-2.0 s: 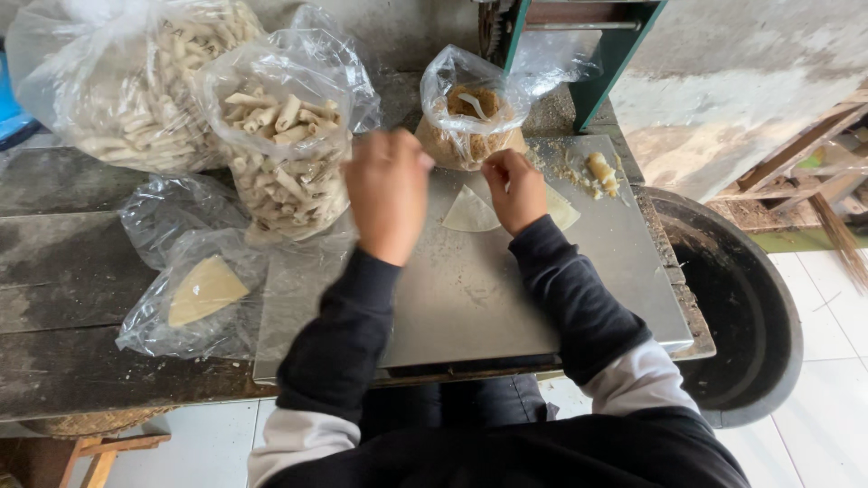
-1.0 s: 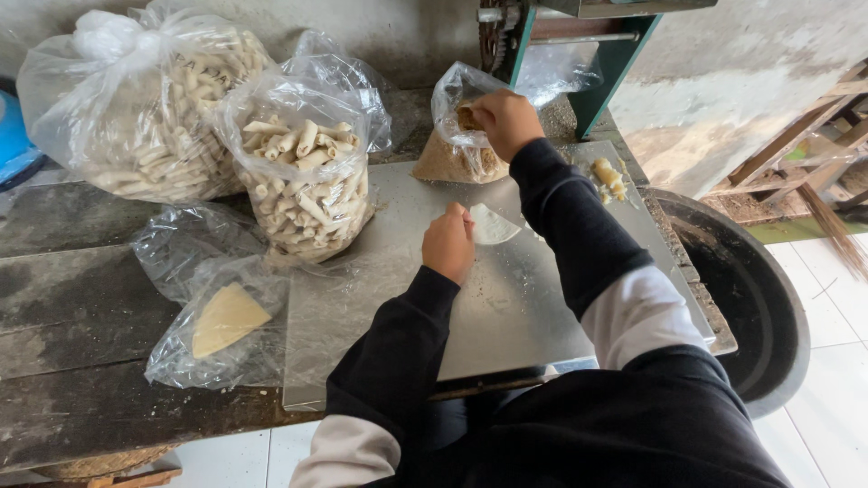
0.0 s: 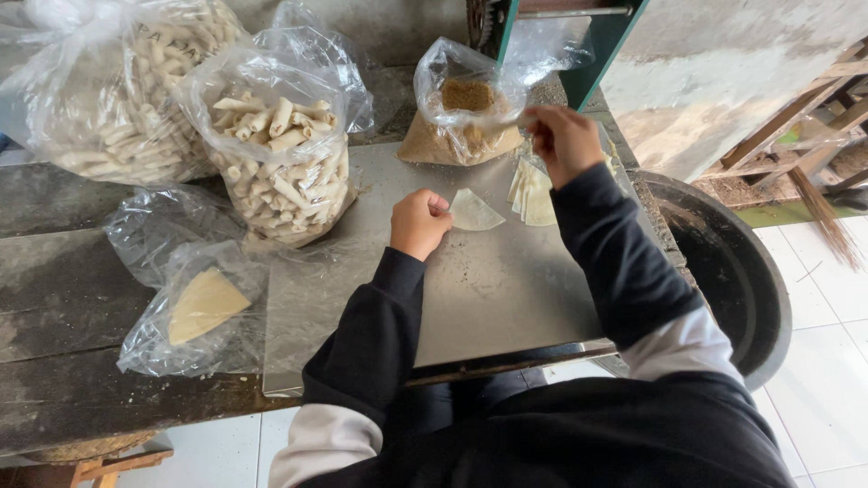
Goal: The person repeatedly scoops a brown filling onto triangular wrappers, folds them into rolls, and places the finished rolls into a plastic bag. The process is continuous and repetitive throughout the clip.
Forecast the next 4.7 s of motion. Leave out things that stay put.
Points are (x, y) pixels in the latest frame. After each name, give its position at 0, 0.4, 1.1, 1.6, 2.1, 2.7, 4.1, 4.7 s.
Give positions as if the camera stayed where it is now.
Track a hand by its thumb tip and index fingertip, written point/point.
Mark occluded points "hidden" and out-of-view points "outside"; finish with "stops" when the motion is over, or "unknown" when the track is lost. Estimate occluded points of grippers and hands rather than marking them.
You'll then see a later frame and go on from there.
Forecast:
small pale spoon: (499, 125) (488, 205) (504, 221) (471, 107) stops
left hand: (448, 214)/(442, 207) (446, 218)/(444, 211) (448, 219)/(447, 209) (454, 209)/(456, 205) (473, 221)/(467, 210) (472, 219)/(467, 216) (466, 223)/(457, 220) (467, 218)/(460, 214)
right hand: (543, 110)/(530, 113) (519, 193)/(508, 195) (530, 242)/(516, 232) (487, 114)/(482, 87) (503, 223)/(514, 215) (476, 226)/(482, 213) (471, 222)/(476, 210) (471, 213)/(475, 205)

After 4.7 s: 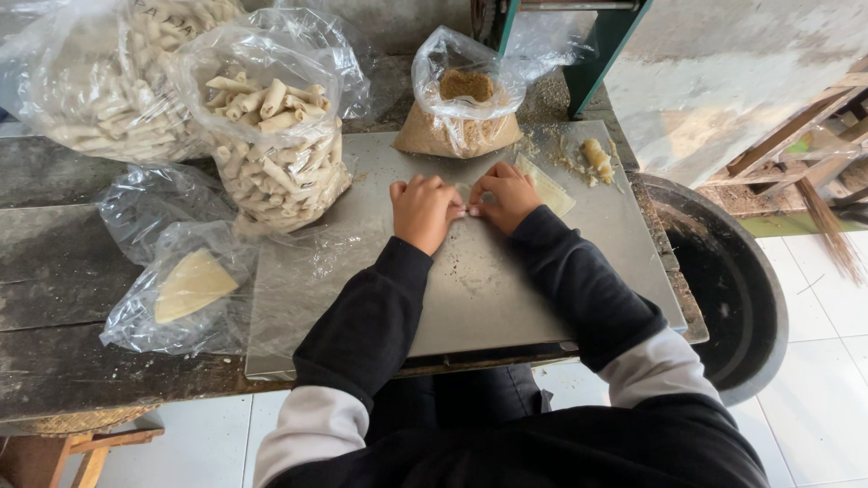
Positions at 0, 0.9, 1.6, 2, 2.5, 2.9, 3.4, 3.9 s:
triangular pastry wrapper: (465, 205) (461, 200) (464, 202) (462, 192) (467, 191) (424, 124) hidden hidden
left hand: (465, 213)/(457, 208) (455, 200)/(449, 206) (457, 205)/(453, 205) (457, 182)/(444, 173) (465, 197)/(459, 188) (419, 133)/(413, 136) (305, 129)/(283, 122) (491, 215)/(495, 213)
right hand: (469, 208)/(473, 199) (465, 199)/(474, 195) (468, 200)/(474, 196) (462, 172)/(479, 161) (527, 225)/(534, 200) (525, 213)/(528, 206) (524, 227)/(527, 205) (515, 222)/(518, 214)

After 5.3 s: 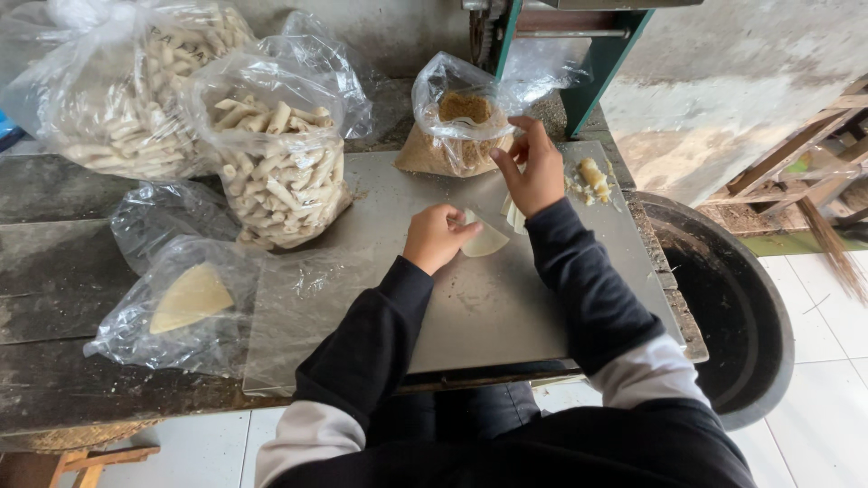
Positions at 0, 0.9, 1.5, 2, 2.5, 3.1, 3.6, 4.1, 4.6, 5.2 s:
small pale spoon: (465, 122) (493, 104) (498, 215) (510, 241) (532, 209) (463, 113) stops
left hand: (481, 227)/(459, 222) (469, 248)/(459, 228) (459, 243)/(457, 227) (456, 243)/(454, 225) (466, 240)/(461, 224) (482, 244)/(473, 228) (480, 244)/(472, 228) (482, 249)/(474, 238) (480, 240)/(467, 235) (475, 235)/(465, 235)
right hand: (494, 152)/(513, 124) (533, 76)/(517, 83) (540, 201)/(526, 203) (535, 249)/(526, 245) (558, 220)/(551, 217) (512, 206)/(519, 197) (503, 240)/(509, 236) (489, 254)/(484, 242) (485, 242)/(484, 237) (487, 243)/(490, 236)

